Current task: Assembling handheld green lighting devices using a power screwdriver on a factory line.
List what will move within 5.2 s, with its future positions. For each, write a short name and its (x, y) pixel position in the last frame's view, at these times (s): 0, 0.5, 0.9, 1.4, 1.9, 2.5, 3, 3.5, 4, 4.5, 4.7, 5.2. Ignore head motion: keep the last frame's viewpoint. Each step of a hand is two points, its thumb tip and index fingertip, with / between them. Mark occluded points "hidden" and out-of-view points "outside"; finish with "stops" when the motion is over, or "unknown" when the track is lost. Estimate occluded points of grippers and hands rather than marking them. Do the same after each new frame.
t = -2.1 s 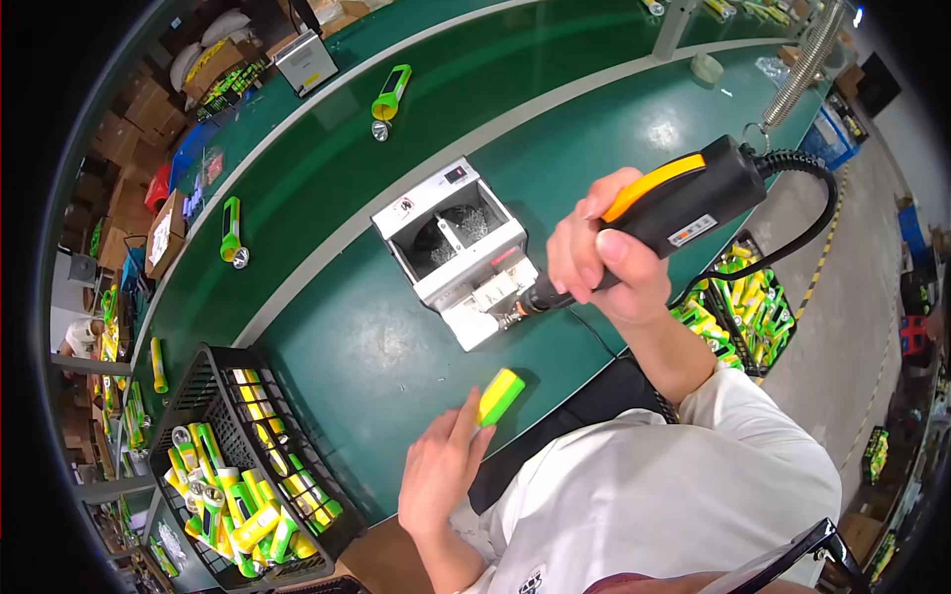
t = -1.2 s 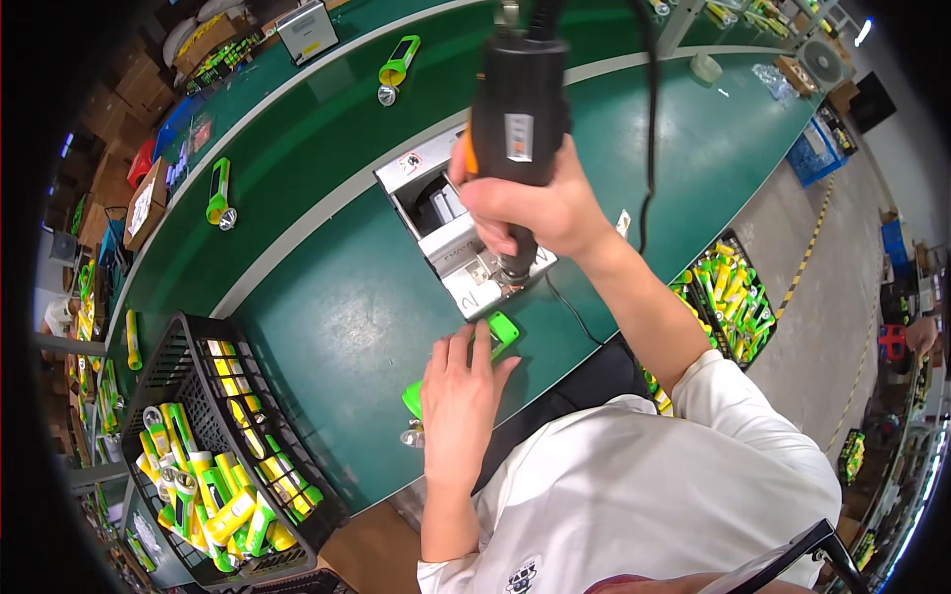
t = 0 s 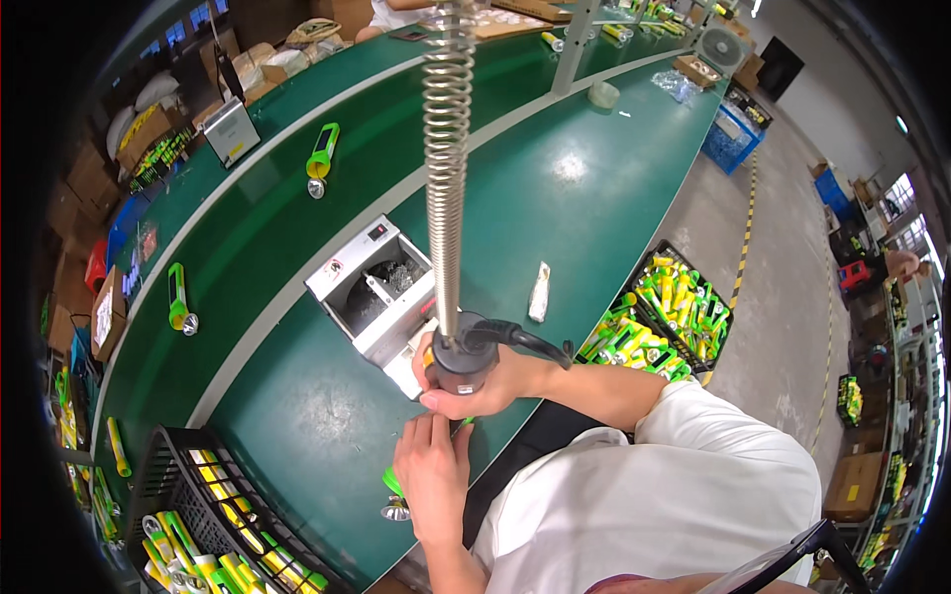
black and orange power screwdriver: (461, 356) (575, 264) (520, 264) (473, 262) (453, 247) (500, 294) (485, 357) (597, 262) (536, 277) (449, 237) (466, 280) (465, 306)
green and yellow flashlight: (431, 451) (430, 433) (430, 429) (430, 430) (428, 425) (427, 425) (429, 430) (459, 401) (459, 404) (465, 396) (460, 407) (458, 414)
left hand: (464, 427)/(447, 422) (466, 420)/(447, 394) (467, 417)/(448, 393) (466, 417)/(447, 395) (464, 409)/(445, 387) (462, 412)/(443, 390) (462, 412)/(447, 395) (499, 392)/(481, 364) (456, 434)/(432, 410) (466, 422)/(435, 395) stops
right hand: (428, 406)/(428, 385) (495, 298)/(491, 259) (433, 318)/(430, 290) (405, 333)/(399, 301) (406, 323)/(404, 303) (446, 358)/(442, 333) (450, 398)/(453, 383) (515, 298)/(515, 254) (443, 324)/(448, 284) (397, 317)/(390, 282) (402, 357)/(398, 324) (405, 375)/(401, 345)

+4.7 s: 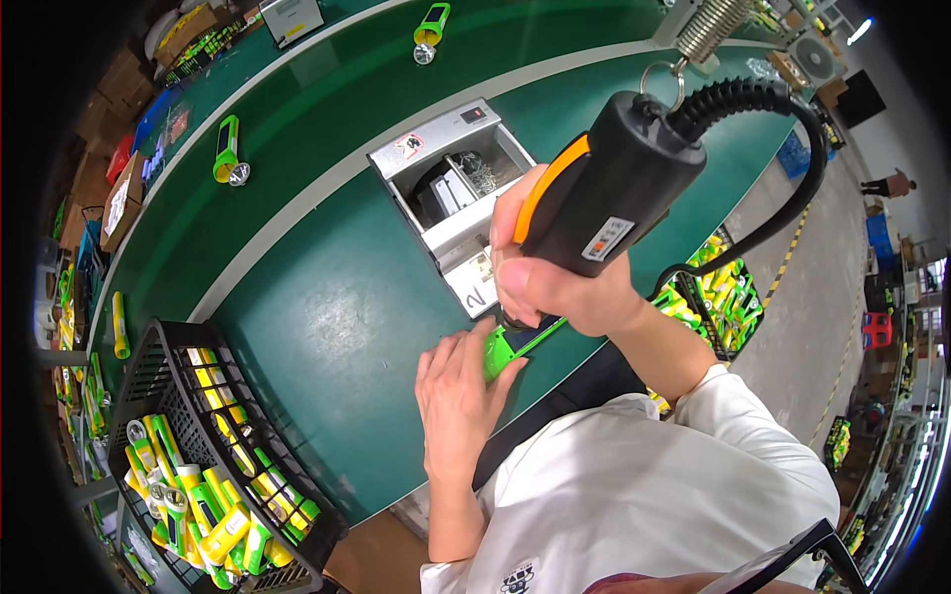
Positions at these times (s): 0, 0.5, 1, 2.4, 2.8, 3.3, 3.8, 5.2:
black and orange power screwdriver: (602, 193) (585, 225) (551, 289) (605, 143) (629, 245) (621, 318) (577, 339) (769, 173)
green and yellow flashlight: (514, 340) (509, 348) (502, 354) (527, 327) (507, 346) (505, 349) (497, 357) (387, 36)
green and yellow flashlight: (226, 148) (226, 148) (226, 148) (226, 148) (226, 148) (226, 148) (226, 148) (267, 117)
left hand: (520, 362)/(490, 323) (516, 361)/(490, 324) (513, 362)/(494, 329) (512, 355)/(500, 329) (507, 358)/(501, 331) (511, 363)/(498, 332) (508, 370)/(494, 336) (281, 110)/(255, 111)
right hand: (497, 269)/(498, 227) (489, 294)/(490, 254) (478, 353)/(479, 324) (502, 237)/(501, 201) (528, 318)/(527, 277) (526, 379)/(520, 342) (514, 392)/(508, 368) (744, 175)/(736, 164)

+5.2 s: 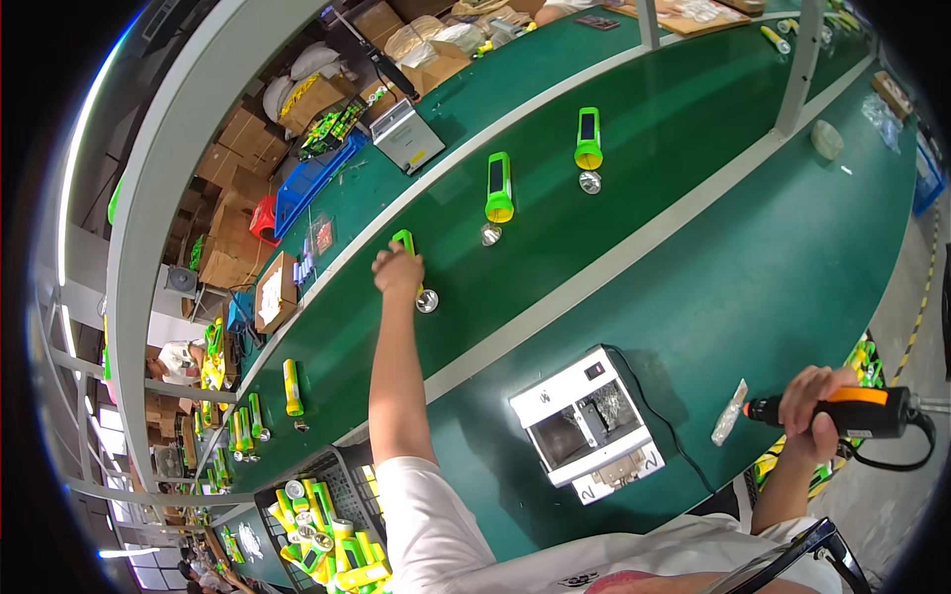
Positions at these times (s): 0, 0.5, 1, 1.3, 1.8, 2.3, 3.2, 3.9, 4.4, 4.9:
black and orange power screwdriver: (850, 411) (810, 459) (799, 473) (807, 469) (731, 510) (667, 473) (677, 488) (647, 509) (717, 523) (711, 514)
green and yellow flashlight: (407, 260) (412, 384) (453, 490) (478, 498) (587, 524) (579, 528) (578, 522) (574, 524) (579, 522) (580, 517)
left hand: (420, 249)/(394, 247) (419, 419)/(390, 391) (458, 520)/(430, 512) (480, 524)/(456, 506) (583, 541)/(580, 517) (575, 553)/(558, 535) (620, 519)/(609, 493) (617, 519)/(602, 505) (626, 518)/(613, 498) (625, 509)/(612, 491)
right hand: (821, 421)/(826, 391) (777, 476)/(776, 439) (766, 494)/(764, 461) (772, 492)/(768, 459) (691, 535)/(685, 484) (598, 503)/(603, 464) (608, 521)/(615, 493) (602, 531)/(605, 517) (650, 534)/(661, 520) (633, 517)/(643, 497)

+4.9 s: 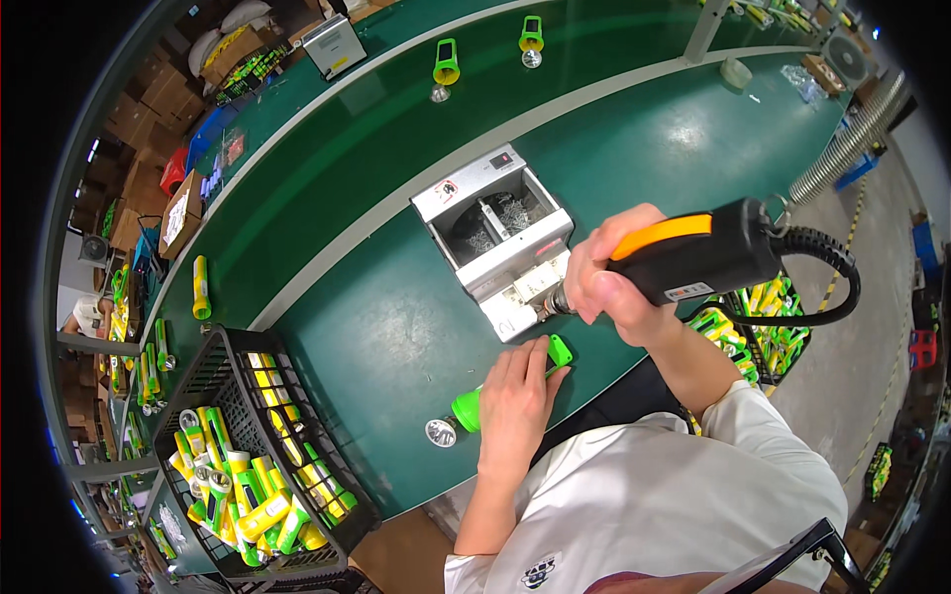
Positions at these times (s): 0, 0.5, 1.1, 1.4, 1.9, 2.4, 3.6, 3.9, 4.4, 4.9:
black and orange power screwdriver: (684, 257) (557, 191) (668, 260) (647, 269) (623, 318) (666, 304) (610, 187) (566, 176) (660, 217) (586, 181)
green and yellow flashlight: (511, 382) (517, 381) (521, 378) (519, 378) (517, 383) (520, 380) (532, 377) (540, 370) stops
left hand: (563, 370)/(546, 341) (565, 370)/(552, 345) (567, 366)/(557, 346) (569, 369)/(556, 344) (569, 368)/(556, 346) (569, 368)/(555, 342) (584, 365)/(570, 339) (530, 401)/(503, 367) stops
right hand: (587, 286)/(595, 243) (508, 268)/(505, 245) (588, 312)/(591, 281) (583, 313)/(585, 288) (569, 355)/(574, 334) (595, 340)/(600, 314) (525, 271)/(523, 229) (518, 259)/(511, 234) (564, 273)/(567, 237) (515, 265)/(516, 241)

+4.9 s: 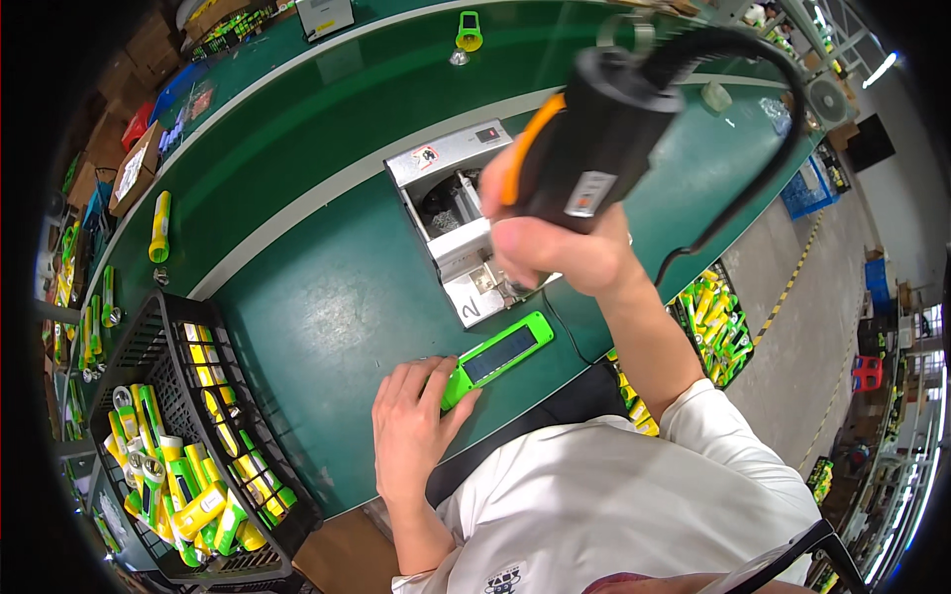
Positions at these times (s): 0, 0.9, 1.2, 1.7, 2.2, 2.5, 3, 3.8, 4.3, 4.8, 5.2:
black and orange power screwdriver: (587, 153) (600, 164) (551, 144) (591, 251) (562, 268) (539, 320) (688, 282) (520, 138) (612, 265) (594, 293) (550, 337)
green and yellow flashlight: (487, 361) (490, 359) (499, 350) (488, 361) (481, 364) (479, 365) (502, 348) (506, 344) (487, 357) (489, 354) (489, 363)
left hand: (470, 393)/(452, 364) (473, 390)/(455, 359) (481, 383)/(462, 354) (490, 380)/(472, 353) (489, 380)/(468, 347) (491, 378)/(466, 339) (486, 378)/(470, 343) (488, 377)/(477, 342) (492, 372)/(481, 349) (489, 372)/(481, 336) (493, 374)/(482, 352)
right hand: (495, 234)/(498, 208) (501, 228)/(511, 201) (485, 221)/(493, 205) (483, 308)/(488, 261) (467, 323)/(476, 283) (462, 358)/(463, 330) (590, 306)/(603, 258) (463, 219)/(460, 198) (501, 324)/(511, 282) (497, 333)/(508, 299) (486, 380)/(490, 348)

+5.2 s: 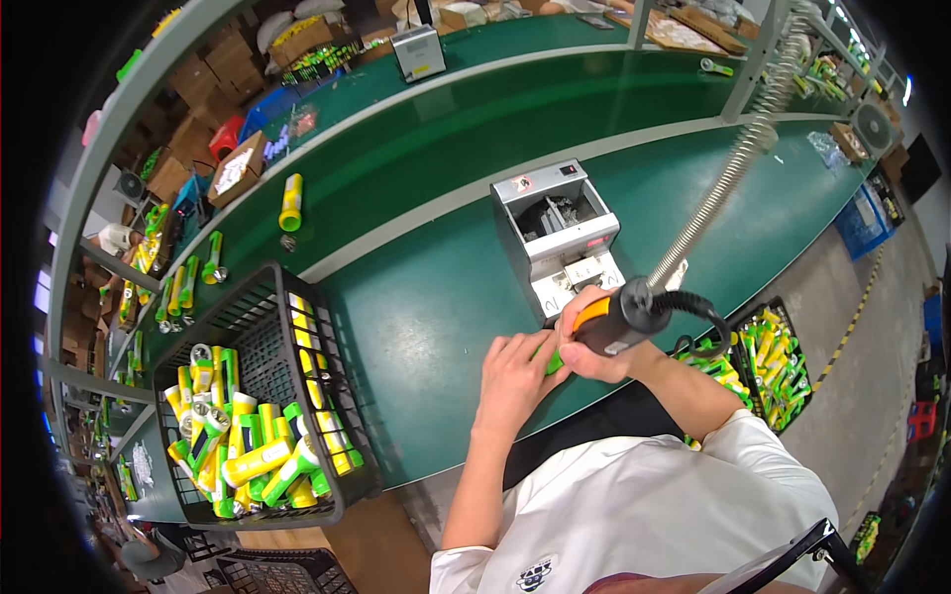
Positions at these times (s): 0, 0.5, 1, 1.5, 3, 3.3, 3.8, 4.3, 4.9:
black and orange power screwdriver: (612, 321) (644, 303) (765, 240) (755, 234) (664, 226) (628, 171) (655, 240) (642, 281) (707, 257)
green and yellow flashlight: (562, 356) (556, 368) (476, 124) (552, 86) stops
green and yellow flashlight: (291, 202) (291, 202) (291, 202) (291, 202) (519, 367) (534, 360) stops
left hand: (563, 368)/(556, 346) (556, 373)/(548, 349) (467, 146)/(444, 131) (506, 90)/(484, 75) (545, 374)/(538, 341) (570, 367)/(562, 335) stops
right hand: (560, 354)/(565, 327) (593, 336)/(593, 316) (736, 247)/(732, 232) (741, 238)/(737, 229) (592, 255)/(598, 224) (579, 215)/(578, 198) (585, 274)/(588, 246) (573, 311)/(580, 286) (665, 282)/(671, 249)

